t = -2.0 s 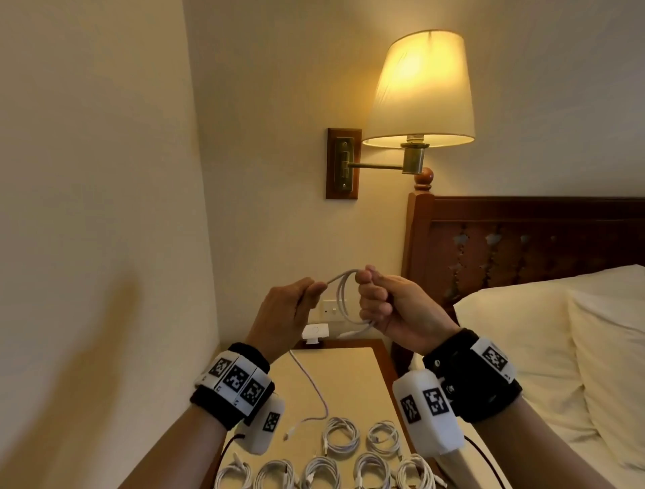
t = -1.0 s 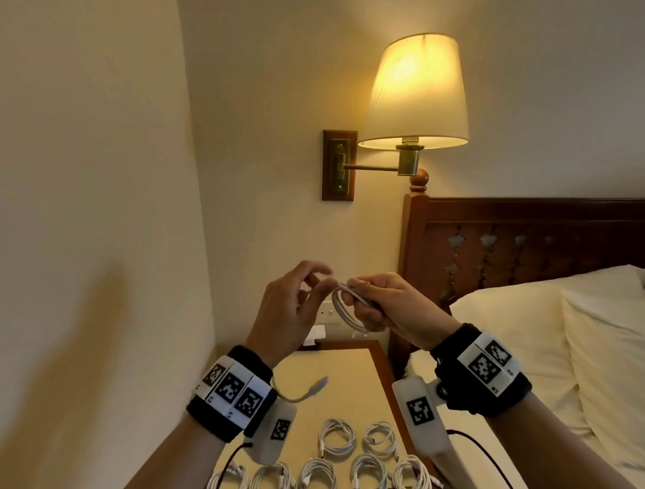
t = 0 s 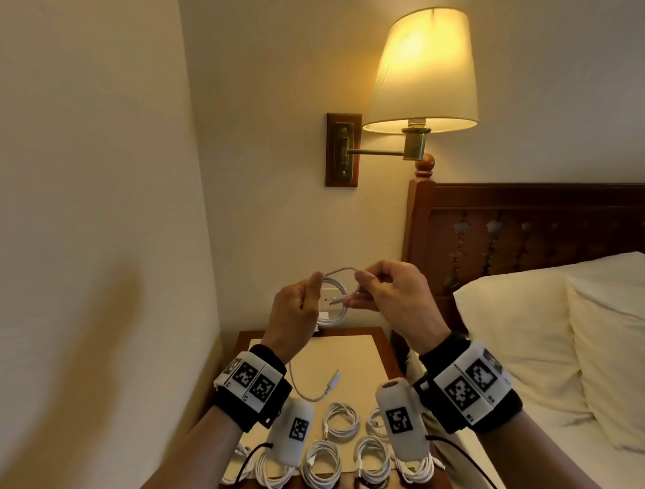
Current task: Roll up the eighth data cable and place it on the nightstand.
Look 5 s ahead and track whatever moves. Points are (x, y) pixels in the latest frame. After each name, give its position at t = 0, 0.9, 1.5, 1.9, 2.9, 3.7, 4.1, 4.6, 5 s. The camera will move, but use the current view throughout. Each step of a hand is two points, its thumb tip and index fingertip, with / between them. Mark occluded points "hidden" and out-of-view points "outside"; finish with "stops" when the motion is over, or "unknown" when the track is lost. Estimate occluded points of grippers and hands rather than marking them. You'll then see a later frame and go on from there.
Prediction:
white data cable: (332, 299) (324, 305) (337, 312) (360, 280) (362, 319) (351, 312) (350, 314) (347, 309) (348, 308)
left hand: (319, 274)/(316, 307) (307, 274)/(305, 306) (318, 280)/(322, 314) (324, 276)/(330, 295) (342, 311)/(335, 308) (326, 292)/(339, 296) (319, 294)/(333, 297) (343, 294)/(355, 296) (341, 297)/(344, 296)
right hand: (358, 273)/(355, 280) (339, 336)/(338, 294) (356, 298)/(339, 312) (383, 257)/(370, 266) (362, 296)/(357, 320) (361, 284)/(358, 299) (358, 280)/(351, 303) (355, 273)/(343, 298) (361, 272)/(353, 298)

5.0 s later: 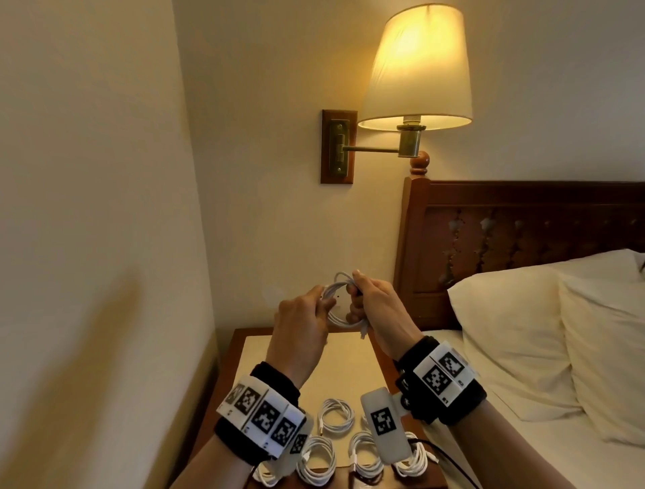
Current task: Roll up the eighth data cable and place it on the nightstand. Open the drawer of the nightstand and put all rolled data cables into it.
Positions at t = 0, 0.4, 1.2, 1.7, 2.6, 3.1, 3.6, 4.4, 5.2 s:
white data cable: (343, 303) (357, 307) (341, 313) (322, 333) (313, 367) hidden hidden (287, 417) (287, 417)
left hand: (336, 293)/(339, 292) (354, 305)/(357, 331) (317, 321)/(336, 317) (312, 304)/(329, 323) (300, 363)/(300, 368) unknown
right hand: (355, 268)/(348, 294) (335, 276)/(345, 296) (355, 280)/(350, 302) (335, 313)/(332, 334) (356, 374)/(350, 363) unknown

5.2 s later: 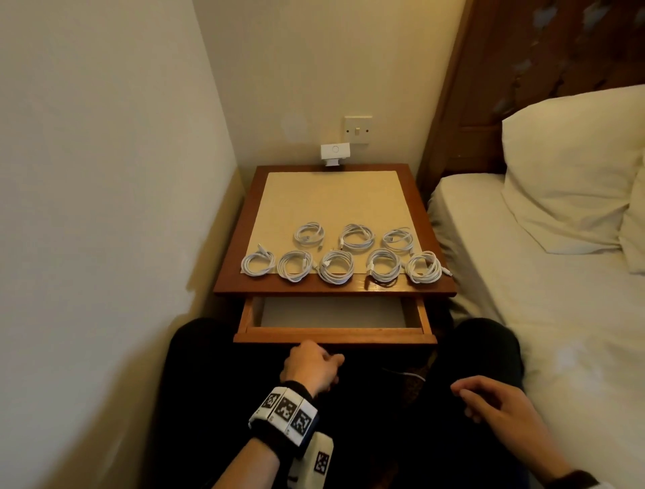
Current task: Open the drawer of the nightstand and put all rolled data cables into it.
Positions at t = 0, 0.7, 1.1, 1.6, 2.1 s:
wooden nightstand drawer: (336, 319) (336, 335) (335, 348) (334, 348) (336, 360)
left hand: (342, 353)/(337, 370) (357, 368)/(341, 358) (357, 392)/(339, 380) (359, 390)/(338, 378) (349, 398)/(336, 392)
right hand: (462, 395)/(451, 391) (474, 397)/(460, 393) (475, 397)/(460, 391) (489, 403)/(474, 400) (486, 410)/(472, 407)

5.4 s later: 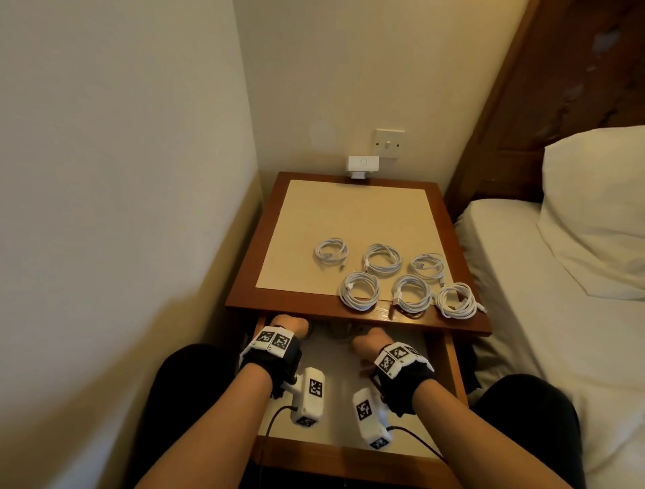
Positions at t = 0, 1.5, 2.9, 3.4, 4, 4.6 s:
white data cable: (332, 252) (325, 263) (304, 361) (306, 351) stops
coiled white data cable: (360, 290) (358, 302) (343, 367) (337, 354) (340, 360) (340, 360)
left hand: (302, 329)/(296, 331) (316, 266)/(314, 275) (289, 370)/(279, 360) (293, 365)/(283, 358) (324, 308)/(318, 327) (382, 246)/(360, 265)
right hand: (347, 348)/(353, 349) (364, 302)/(366, 315) (351, 374)/(356, 373) (351, 372)/(358, 362) (388, 323)/(390, 335) (451, 289)/(467, 309)

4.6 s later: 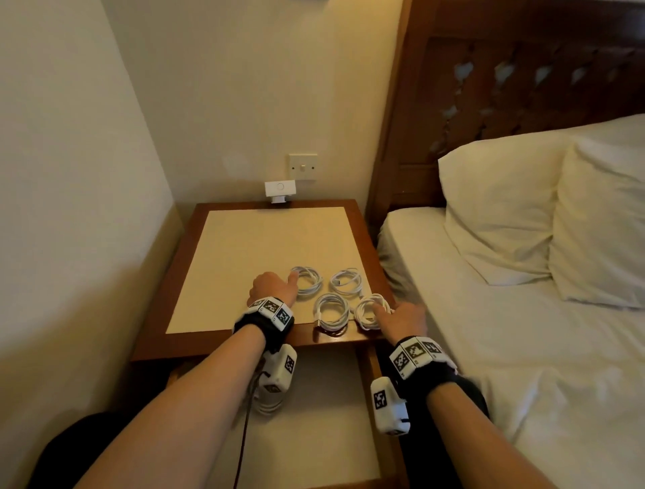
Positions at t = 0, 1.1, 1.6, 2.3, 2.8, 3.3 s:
coiled white data cable: (372, 312) (363, 340) (270, 437) (260, 458) (264, 454) (264, 454)
coiled white data cable: (305, 281) (260, 345) (224, 442) (219, 457) hidden hidden
left hand: (298, 269)/(281, 291) (248, 341)/(236, 356) (207, 420)/(197, 417) (219, 422)/(201, 431) (307, 294)/(296, 323) (330, 306)/(309, 318)
right hand: (368, 301)/(387, 317) (367, 332)/(372, 334) (269, 424)/(286, 420) (266, 431)/(284, 423) (353, 279)/(359, 294) (351, 279)/(368, 286)

